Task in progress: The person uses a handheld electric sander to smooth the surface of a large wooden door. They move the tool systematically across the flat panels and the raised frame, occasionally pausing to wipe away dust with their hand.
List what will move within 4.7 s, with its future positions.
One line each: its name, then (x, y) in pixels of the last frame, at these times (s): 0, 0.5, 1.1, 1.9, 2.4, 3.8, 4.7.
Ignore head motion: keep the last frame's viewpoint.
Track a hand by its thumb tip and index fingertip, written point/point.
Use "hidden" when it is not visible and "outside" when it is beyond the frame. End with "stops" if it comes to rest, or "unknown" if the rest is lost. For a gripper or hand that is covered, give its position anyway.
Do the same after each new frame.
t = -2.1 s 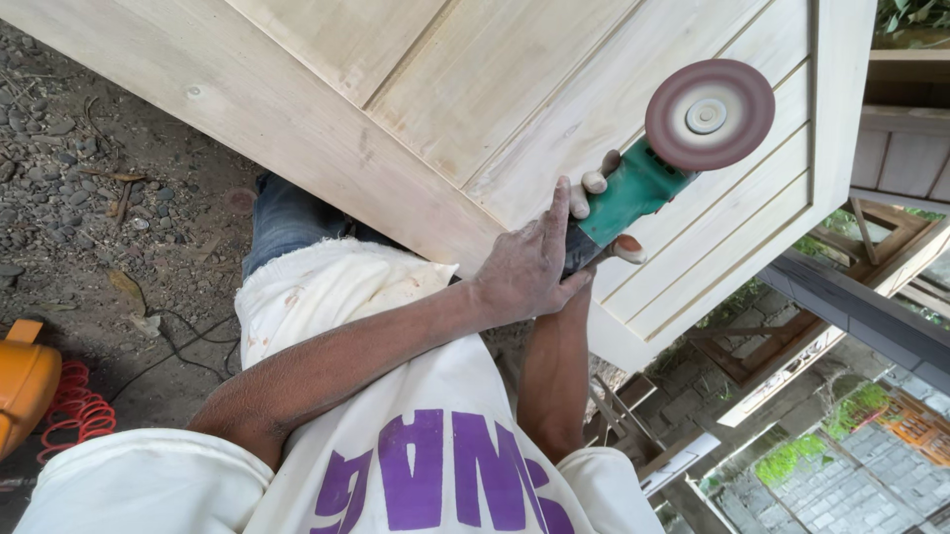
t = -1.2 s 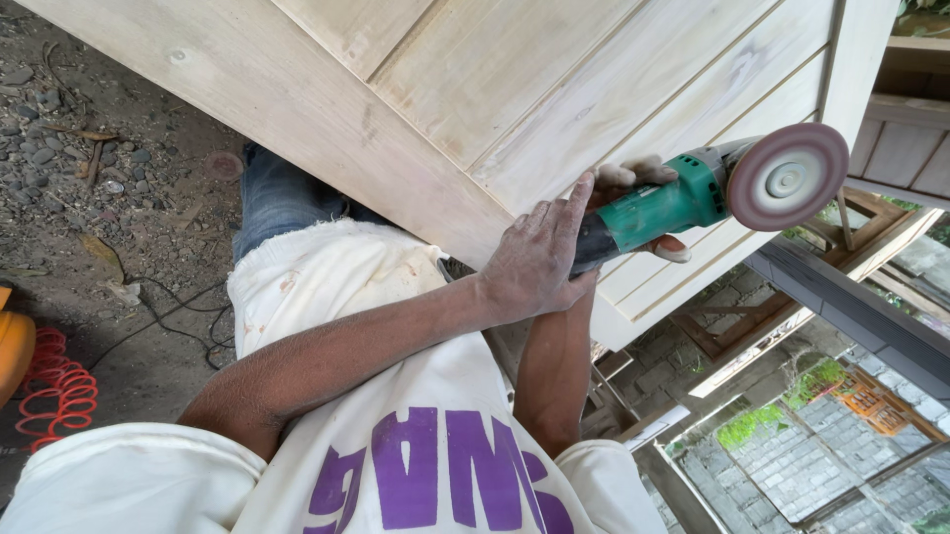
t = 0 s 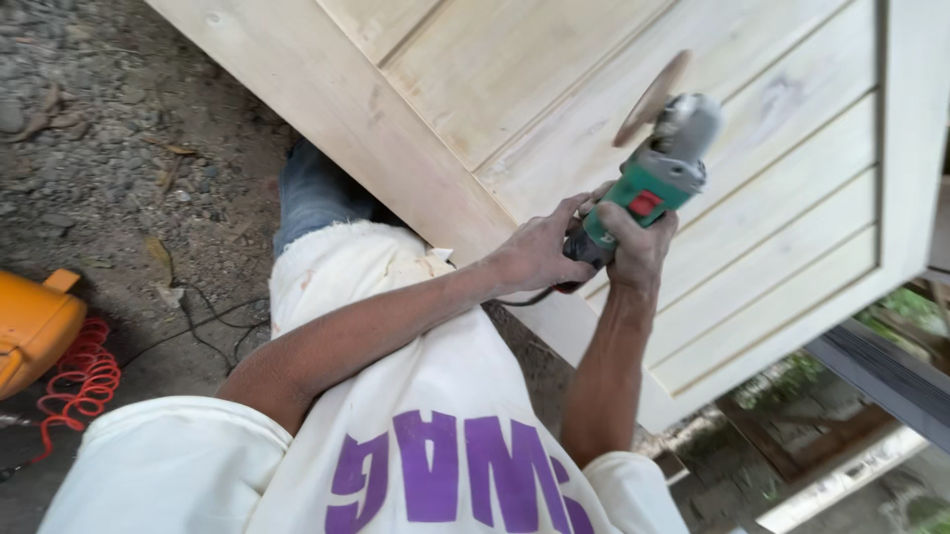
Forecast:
green electric disc sander: (653, 181) (540, 174) (541, 192) (547, 188) (515, 149) (580, 247) (566, 206)
left hand: (583, 267)/(581, 194) (552, 221)/(534, 201) (561, 216)/(545, 208) (564, 209)/(548, 202) (531, 180)/(521, 172) (593, 274)/(570, 263) (582, 233)/(569, 226)
right hand: (607, 201)/(622, 162) (516, 207)/(557, 196) (523, 221)/(562, 200) (533, 216)/(567, 190) (507, 192)/(545, 163) (562, 268)/(594, 255) (548, 242)/(587, 220)

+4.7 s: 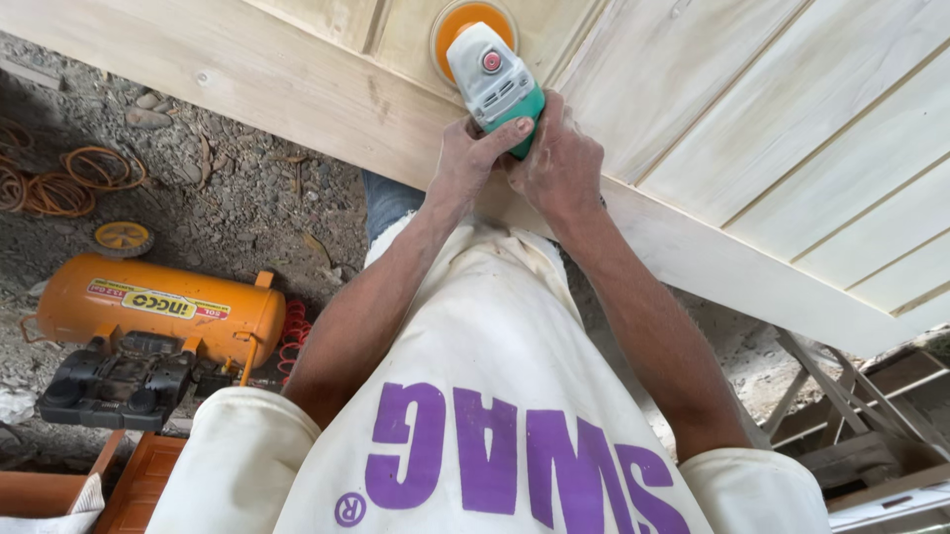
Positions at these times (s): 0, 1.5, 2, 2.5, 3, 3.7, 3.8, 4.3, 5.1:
green electric disc sander: (502, 95) (508, 103) (528, 110) (502, 94) (515, 81) (479, 70) (492, 50) (458, 50) (460, 43)
left hand: (522, 125)/(524, 120) (530, 138)/(524, 126) (551, 136)/(546, 126) (531, 122)/(533, 116) (541, 113)/(540, 108) (506, 98)/(509, 94) (516, 78)/(519, 79) (485, 77)/(493, 74) (483, 79)/(488, 73)
right hand: (507, 151)/(542, 101) (516, 162)/(550, 111) (534, 161)/(570, 111) (521, 152)/(555, 96) (525, 140)/(560, 89) (497, 134)/(530, 79) (504, 117)/(543, 58) (483, 121)/(515, 58) (475, 118)/(508, 61)

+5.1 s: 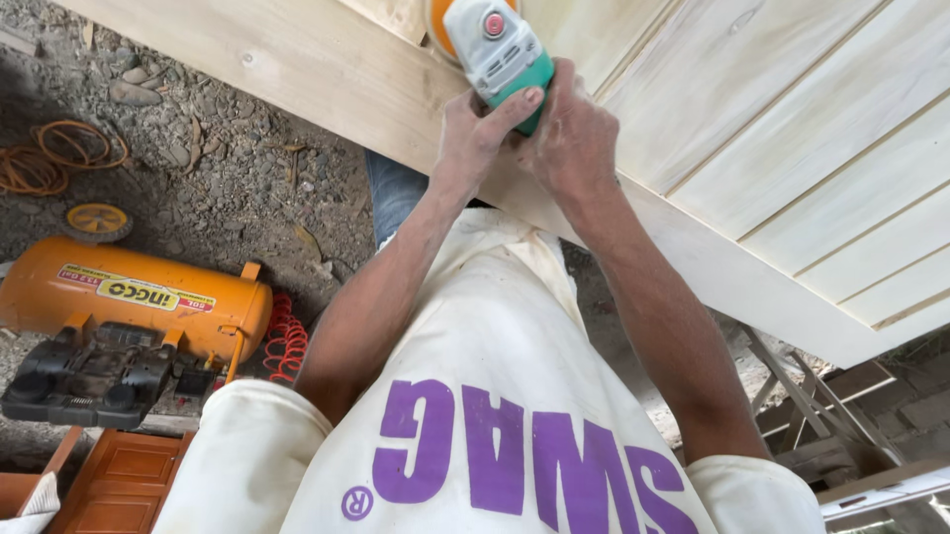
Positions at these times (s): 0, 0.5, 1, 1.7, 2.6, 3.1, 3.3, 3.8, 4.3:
green electric disc sander: (505, 59) (554, 119) (649, 96) (582, 143) (538, 89) (543, 59) (544, 62) outside outside
left hand: (528, 96)/(527, 90) (576, 155)/(564, 142) (665, 146)/(632, 122) (606, 179)/(591, 163) (570, 114)/(568, 110) (574, 92)/(574, 86) (571, 92)/(572, 87) outside outside
right hand: (510, 131)/(549, 80) (553, 165)/(588, 131) (615, 138)/(669, 124) (580, 181)/(616, 154) (547, 139)/(583, 85) (561, 111)/(590, 59) (558, 119)/(588, 64) outside outside

